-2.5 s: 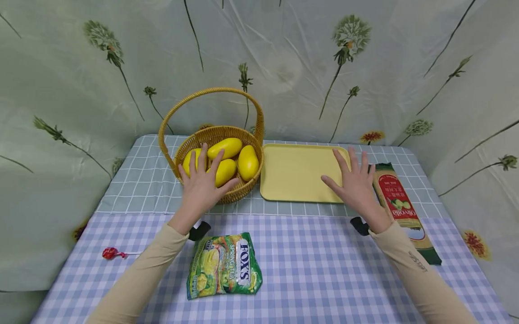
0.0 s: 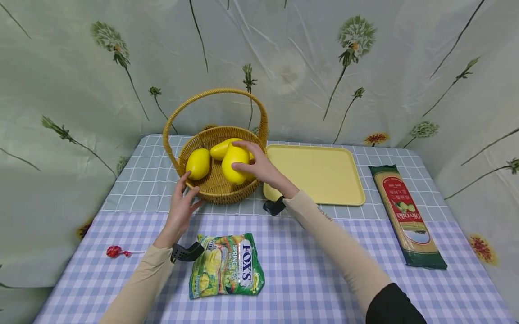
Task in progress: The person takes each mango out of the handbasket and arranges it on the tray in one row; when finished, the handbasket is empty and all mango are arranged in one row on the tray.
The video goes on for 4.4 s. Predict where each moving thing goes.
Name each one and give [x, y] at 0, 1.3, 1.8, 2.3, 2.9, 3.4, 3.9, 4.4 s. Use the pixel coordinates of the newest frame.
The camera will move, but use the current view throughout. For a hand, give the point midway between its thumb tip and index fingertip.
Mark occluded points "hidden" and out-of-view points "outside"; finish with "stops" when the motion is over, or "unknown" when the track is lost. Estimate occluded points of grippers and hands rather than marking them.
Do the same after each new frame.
yellow mango: [235, 165] [274, 176] [277, 171] stops
yellow mango: [251, 165] [251, 165] [251, 165] [251, 164] [238, 170] [238, 167] [260, 158] [299, 159]
right hand: [230, 154] [273, 165] [278, 160] [244, 153] [222, 165] [225, 159] [250, 148] [294, 146]

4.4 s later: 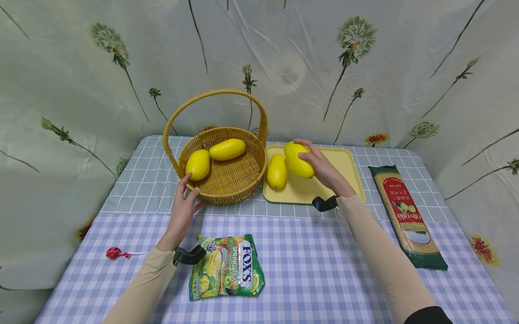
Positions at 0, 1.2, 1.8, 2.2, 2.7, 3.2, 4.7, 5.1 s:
yellow mango: [298, 159] [299, 173] stops
yellow mango: [198, 165] [198, 165] [198, 165] [198, 165] [198, 165] [196, 168] [279, 153] [318, 158]
right hand: [294, 147] [298, 162] [299, 153] [254, 151] [201, 159] [192, 161] [278, 146] [320, 150]

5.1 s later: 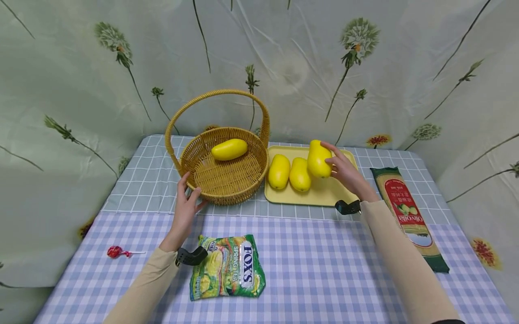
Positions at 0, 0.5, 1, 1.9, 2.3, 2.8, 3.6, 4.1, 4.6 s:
yellow mango: [319, 159] [323, 176] stops
yellow mango: [230, 149] [230, 149] [230, 149] [230, 149] [228, 150] [227, 151] [227, 160] [229, 163] [248, 157]
right hand: [322, 151] [325, 168] [326, 166] [251, 151] [228, 141] [223, 146] [221, 162] [219, 164] [241, 155]

